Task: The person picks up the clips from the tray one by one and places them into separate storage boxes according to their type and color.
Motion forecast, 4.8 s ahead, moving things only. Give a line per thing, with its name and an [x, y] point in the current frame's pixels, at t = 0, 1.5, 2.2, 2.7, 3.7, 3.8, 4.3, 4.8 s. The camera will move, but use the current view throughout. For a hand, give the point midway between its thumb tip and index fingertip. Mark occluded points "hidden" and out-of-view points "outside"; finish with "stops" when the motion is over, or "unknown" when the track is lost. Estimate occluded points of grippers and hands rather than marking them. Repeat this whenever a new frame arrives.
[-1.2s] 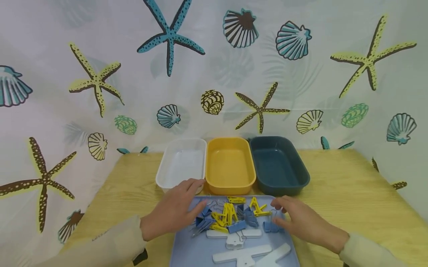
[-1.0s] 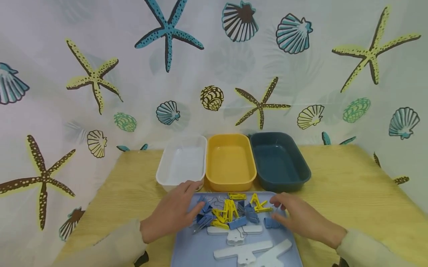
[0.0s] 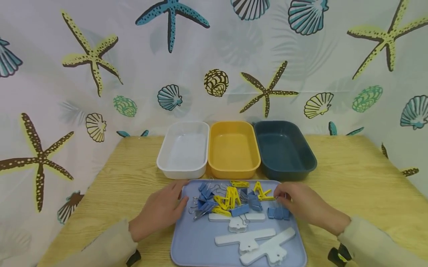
blue binder clip: [278, 212] [275, 207] [276, 204] [278, 198] [279, 185] [280, 184] [280, 180] [280, 176]
left hand: [191, 188] [183, 205] stops
right hand: [274, 197] [273, 194] [273, 190] [275, 185] [277, 174] [277, 173] [277, 169] [279, 164]

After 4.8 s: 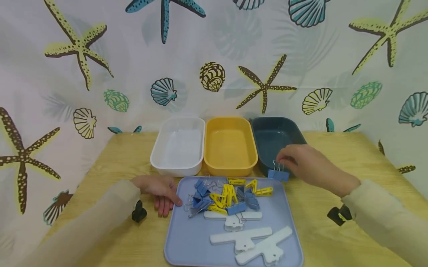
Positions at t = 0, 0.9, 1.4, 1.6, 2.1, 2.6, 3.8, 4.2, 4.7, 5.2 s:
blue binder clip: [278, 174] [277, 168] [276, 164] [275, 163] [276, 161] [277, 159] [274, 161] stops
right hand: [277, 162] [276, 156] [275, 153] [274, 152] [276, 150] [276, 149] [273, 152] [273, 153] [271, 155] [270, 156]

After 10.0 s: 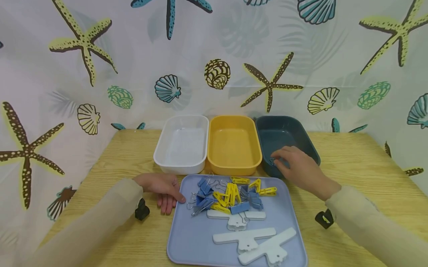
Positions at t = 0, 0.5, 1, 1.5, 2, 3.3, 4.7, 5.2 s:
right hand: [271, 160] [261, 166] [252, 174] [245, 181] [242, 184] [214, 200] [206, 189] [212, 182]

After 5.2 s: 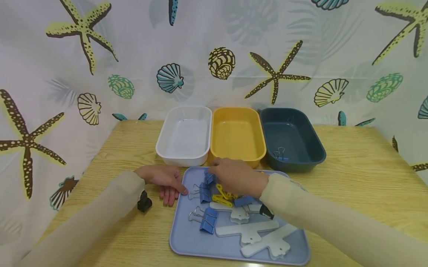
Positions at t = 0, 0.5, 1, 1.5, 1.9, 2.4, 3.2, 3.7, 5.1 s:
blue binder clip: [209, 177] [215, 180] [212, 178] [217, 198] [214, 200] [215, 196] stops
blue binder clip: hidden hidden hidden hidden hidden [228, 179] [228, 179] [231, 180] [239, 175]
right hand: [215, 176] [216, 175] [212, 170] [214, 189] [209, 188] [236, 173] [232, 181] [230, 172] [239, 169]

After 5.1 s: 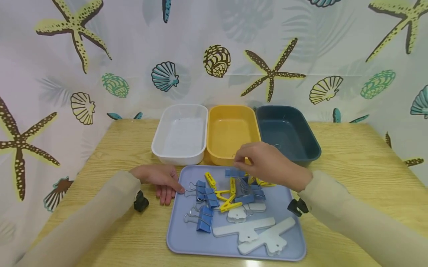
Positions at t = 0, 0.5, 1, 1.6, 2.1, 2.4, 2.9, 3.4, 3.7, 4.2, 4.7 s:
blue binder clip: [235, 173] [231, 201] [227, 193] [236, 170] [255, 171] [275, 177] [279, 193] [275, 199] stops
yellow clothespin: [265, 183] [265, 183] [265, 183] [265, 183] [265, 183] [265, 183] [265, 183] [265, 183] [265, 183] [269, 179] [276, 173]
right hand: [235, 167] [230, 190] [231, 181] [239, 163] [259, 162] [274, 166] [280, 183] [274, 183] [255, 185] [258, 185] [264, 174]

